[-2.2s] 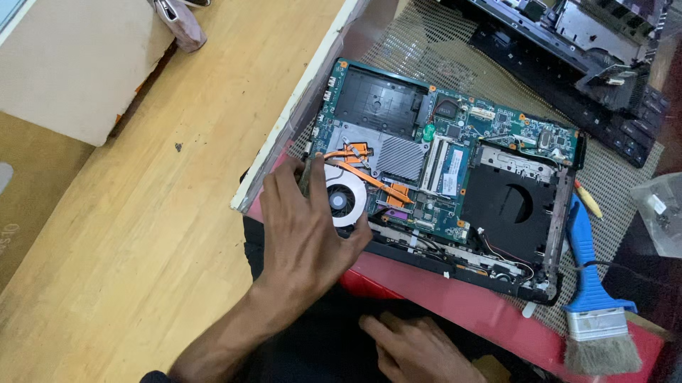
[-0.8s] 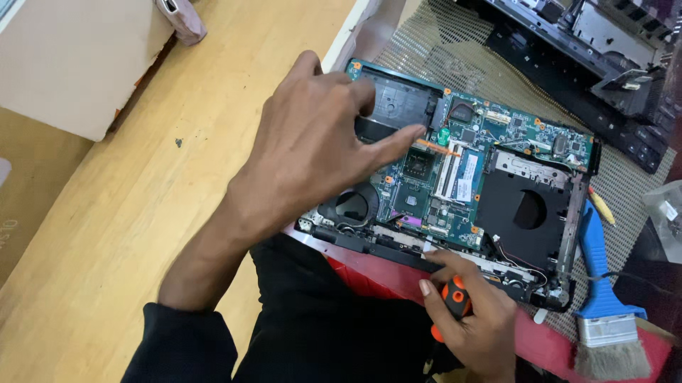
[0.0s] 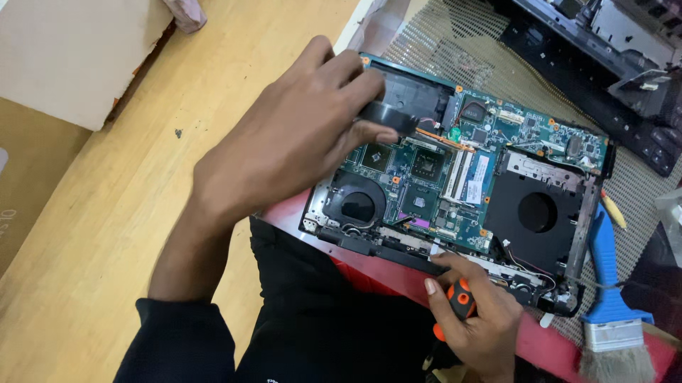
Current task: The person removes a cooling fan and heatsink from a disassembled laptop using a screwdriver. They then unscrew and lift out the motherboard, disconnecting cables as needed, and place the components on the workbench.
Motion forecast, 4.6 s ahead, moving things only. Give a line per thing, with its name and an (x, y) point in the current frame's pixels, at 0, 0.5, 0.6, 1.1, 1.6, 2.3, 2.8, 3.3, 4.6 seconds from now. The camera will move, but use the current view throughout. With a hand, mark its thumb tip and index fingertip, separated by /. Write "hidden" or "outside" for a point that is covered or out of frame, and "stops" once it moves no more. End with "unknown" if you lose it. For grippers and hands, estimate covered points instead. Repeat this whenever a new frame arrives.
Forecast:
cooling fan with copper heatsink: (405, 124) (398, 140) (398, 140) (404, 146) (376, 125) (367, 121) (360, 113) stops
orange and black screwdriver: (454, 309) (459, 307) (458, 306) (503, 311) (442, 252) (438, 260) (444, 235) (427, 258) hidden
left hand: (393, 135)/(373, 103) (363, 153)/(368, 118) (372, 158)/(371, 117) (381, 168)/(368, 132) (307, 155)/(313, 129) (304, 154)/(311, 125) (301, 151)/(305, 121) (304, 150)/(307, 121) (298, 147)/(307, 124)
right hand: (431, 283)/(439, 258) (439, 276)/(446, 249) (437, 276)/(443, 249) (481, 272)/(488, 265) (407, 239)/(407, 202) (414, 265)/(407, 231) (418, 238)/(412, 224) (417, 257)/(401, 232) (420, 239)/(417, 199)

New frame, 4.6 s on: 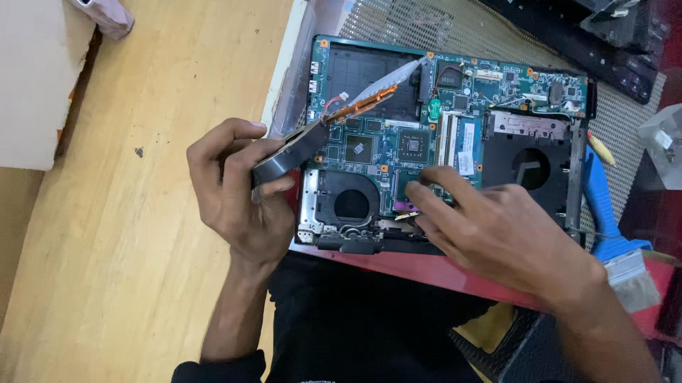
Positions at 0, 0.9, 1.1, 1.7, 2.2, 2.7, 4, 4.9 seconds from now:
cooling fan with copper heatsink: (330, 122) (315, 121) (314, 122) (266, 114) (297, 114) (508, 306) (532, 335) (542, 332)
orange and black screwdriver: hidden hidden hidden hidden (453, 260) (634, 341) (617, 340) (610, 338)
left hand: (273, 179)/(276, 142) (261, 186)/(262, 145) (255, 195)/(258, 149) (208, 198)/(216, 156) (235, 195)/(231, 161) (423, 295)/(441, 282) (567, 101)/(575, 97) (552, 82)/(580, 101)
right hand: (420, 228)/(409, 188) (424, 215)/(416, 199) (429, 211)/(420, 200) (420, 217)/(421, 211) (432, 246)/(432, 244) (551, 333)/(568, 272) (577, 332)/(559, 324) (562, 329)/(558, 317)

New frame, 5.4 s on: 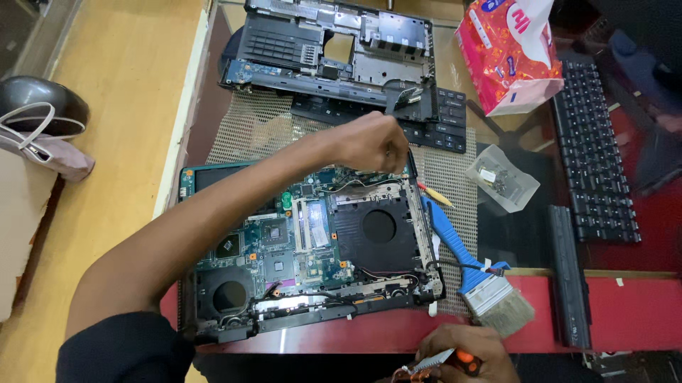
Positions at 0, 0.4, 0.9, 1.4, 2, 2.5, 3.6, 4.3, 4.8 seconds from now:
cooling fan with copper heatsink: (421, 369) (420, 371) (423, 371) (413, 368) (409, 370) (411, 370) (415, 329) (317, 80) (290, 53)
orange and black screwdriver: (467, 361) (467, 361) (468, 361) (467, 358) (465, 358) (466, 359) (482, 354) (493, 366) (569, 381)
left hand: (383, 161)/(396, 172) (395, 166)/(391, 161) (383, 158)/(384, 171) (348, 127)/(367, 138) (356, 175)/(363, 182) (354, 180)/(359, 188) (369, 346)/(364, 317) (286, 101)/(287, 110) (282, 56)/(282, 69)
right hand: (422, 367)/(422, 354) (427, 367)/(422, 354) (428, 367)/(424, 354) (426, 366)/(422, 353) (423, 364)/(421, 351) (426, 365)/(423, 351) (453, 326)/(455, 318) (475, 330)/(463, 318) (562, 381)/(580, 338)

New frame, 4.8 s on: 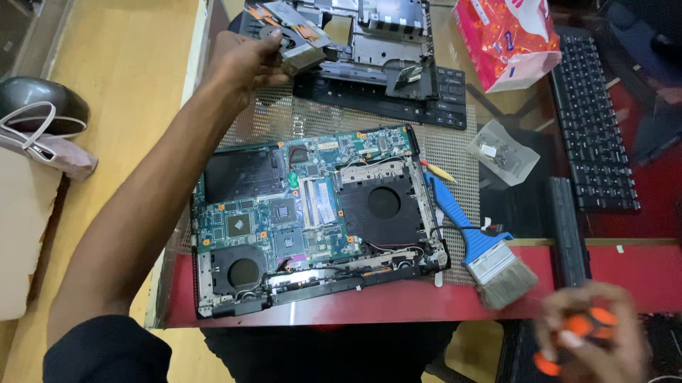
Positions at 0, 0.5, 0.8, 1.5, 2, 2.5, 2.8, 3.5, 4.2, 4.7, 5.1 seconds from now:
orange and black screwdriver: (570, 338) (584, 137) (478, 102) (445, 115) (455, 102) (455, 98) (458, 96) (458, 96) (442, 91) (444, 90) (434, 104)
left hand: (283, 36)/(283, 51) (276, 47)/(273, 85) (303, 115)/(303, 115) (306, 143)/(306, 141) (318, 164)/(315, 140) (316, 163)/(321, 141) (315, 161)/(322, 141) (315, 162)/(322, 141) (392, 143)/(404, 140) (397, 143)/(408, 141) (390, 138)/(404, 135)
right hand: (563, 339)/(581, 298) (628, 116)/(567, 129) (475, 80)/(511, 68) (441, 101)/(460, 80) (452, 76)/(480, 70) (450, 67)/(477, 61) (455, 67)/(480, 62) (450, 71)/(480, 61) (421, 77)/(457, 55) (423, 74)/(457, 55) (410, 89)/(444, 87)

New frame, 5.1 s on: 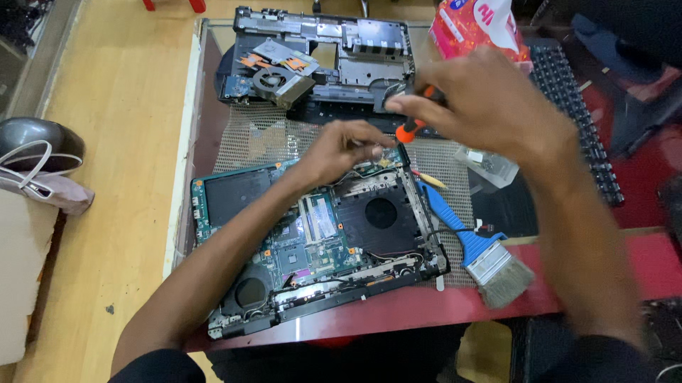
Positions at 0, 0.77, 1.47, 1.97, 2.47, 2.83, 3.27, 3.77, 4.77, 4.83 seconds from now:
orange and black screwdriver: (417, 119) (389, 111) (402, 108) (407, 115) (432, 99) (469, 91) (459, 103) (466, 191) (436, 188) (436, 189)
left hand: (379, 153)/(393, 149) (390, 144)/(393, 138) (404, 150)/(392, 144) (407, 150)/(398, 150) (387, 151)/(397, 136) (380, 160)/(386, 157) (392, 147)/(391, 155) (368, 176)/(361, 171) stops
right hand: (393, 108)/(424, 103) (389, 112)/(377, 86) (404, 101)/(407, 81) (416, 113)/(407, 101) (424, 97)/(432, 74) (462, 86)/(479, 65) (448, 89)/(472, 72) (411, 158)/(397, 150) (406, 167)/(388, 154) (404, 167)/(387, 154)

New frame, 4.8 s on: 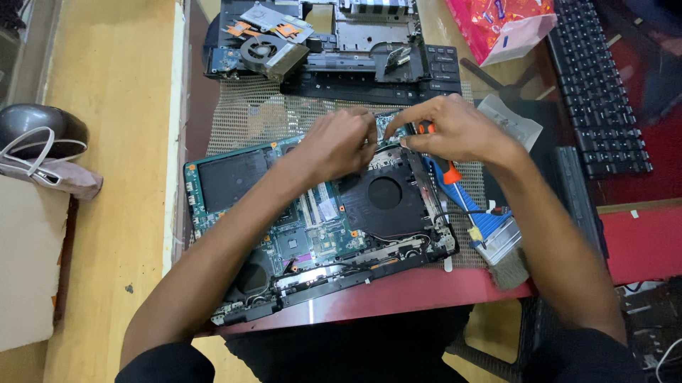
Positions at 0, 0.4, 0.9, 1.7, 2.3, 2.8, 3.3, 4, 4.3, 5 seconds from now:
orange and black screwdriver: (444, 164) (438, 165) (438, 164) (433, 167) (435, 165) (440, 164) (442, 164) (454, 160) (503, 116) (456, 170)
left hand: (372, 149)/(364, 143) (372, 147)/(365, 143) (373, 147)/(360, 144) (368, 152)/(368, 147) (364, 133)/(368, 127) (371, 127)/(384, 129) (370, 126)/(381, 127) (370, 120)/(380, 119) (378, 130)/(386, 124) (392, 140)/(394, 132)
right hand: (409, 141)/(390, 127) (404, 146)/(385, 132) (404, 141)/(387, 125) (397, 143)/(385, 132) (402, 141)/(387, 134) (407, 141)/(395, 136) (407, 140)/(393, 130) (415, 125)/(410, 125) (500, 64)/(491, 49) (424, 141)/(403, 134)

